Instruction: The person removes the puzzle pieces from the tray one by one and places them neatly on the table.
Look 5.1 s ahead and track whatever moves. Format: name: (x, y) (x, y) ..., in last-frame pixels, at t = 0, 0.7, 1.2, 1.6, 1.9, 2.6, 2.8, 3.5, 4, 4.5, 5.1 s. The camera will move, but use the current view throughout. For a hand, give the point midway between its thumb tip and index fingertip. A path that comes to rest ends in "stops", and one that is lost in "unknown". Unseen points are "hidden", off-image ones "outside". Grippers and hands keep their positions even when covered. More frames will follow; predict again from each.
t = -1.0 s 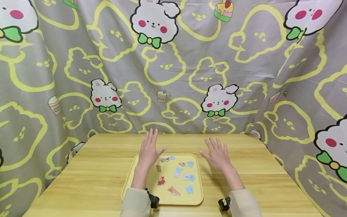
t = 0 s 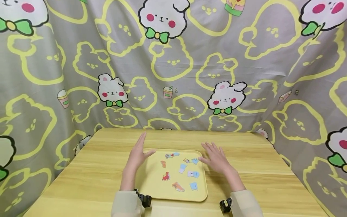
long blue puzzle piece with yellow cartoon figure: (191, 161) (191, 161) (191, 161) (191, 161) (191, 161) (191, 161) (191, 160) (190, 158) (190, 154) (191, 154) (196, 153)
left hand: (149, 142) (142, 151) (140, 156) (139, 160) (139, 162) stops
right hand: (202, 151) (198, 156) (196, 158) (196, 160) (196, 161) (196, 162) (196, 162) (194, 160) (194, 158) (194, 158) (199, 157)

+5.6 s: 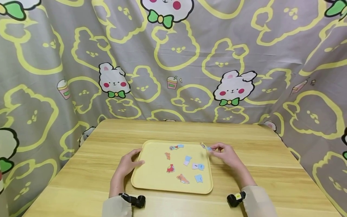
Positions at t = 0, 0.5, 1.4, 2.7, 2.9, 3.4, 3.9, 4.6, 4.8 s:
long blue puzzle piece with yellow cartoon figure: (207, 148) (213, 149) (223, 151) (224, 154) (224, 155) (223, 157) stops
right hand: (211, 152) (217, 153) (228, 155) (231, 158) stops

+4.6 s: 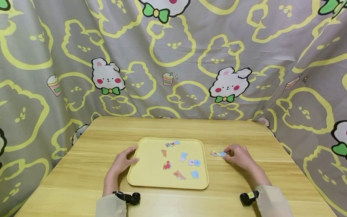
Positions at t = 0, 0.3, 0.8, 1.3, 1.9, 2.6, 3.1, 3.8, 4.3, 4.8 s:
right hand: (225, 156) (225, 156) (225, 154) (223, 154) (217, 155) (207, 158) (201, 160) (197, 164) stops

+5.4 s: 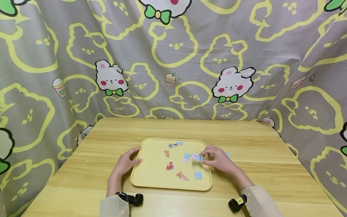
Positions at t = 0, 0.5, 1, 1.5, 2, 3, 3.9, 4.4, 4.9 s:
oblong lilac and blue puzzle piece: (197, 157) (198, 156) (200, 155) (204, 154) (209, 154) (221, 153) (230, 154) (235, 154) (237, 154)
right hand: (201, 161) (201, 159) (203, 158) (208, 157) (213, 157) (224, 157) (233, 158) (239, 158) (241, 159)

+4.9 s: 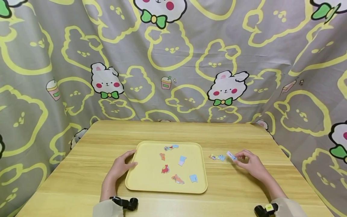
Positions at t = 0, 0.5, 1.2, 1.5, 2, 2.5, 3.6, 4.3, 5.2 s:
right hand: (236, 161) (237, 161) (238, 163) (237, 163) (237, 164) (236, 165) (222, 164) (210, 170) (196, 179)

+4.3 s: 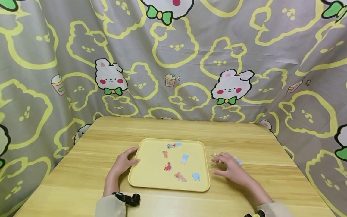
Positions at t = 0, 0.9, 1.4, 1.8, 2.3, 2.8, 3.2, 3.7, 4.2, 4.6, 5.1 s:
small squarish light blue puzzle piece: (196, 177) (196, 177) (196, 177) (195, 177) (195, 175) (196, 172) (197, 171) (202, 169) (208, 167) (213, 165) (219, 162)
right hand: (213, 168) (199, 178) (198, 179) (197, 179) (197, 177) (198, 175) (199, 174) (203, 171) (211, 169) (215, 167) (221, 165)

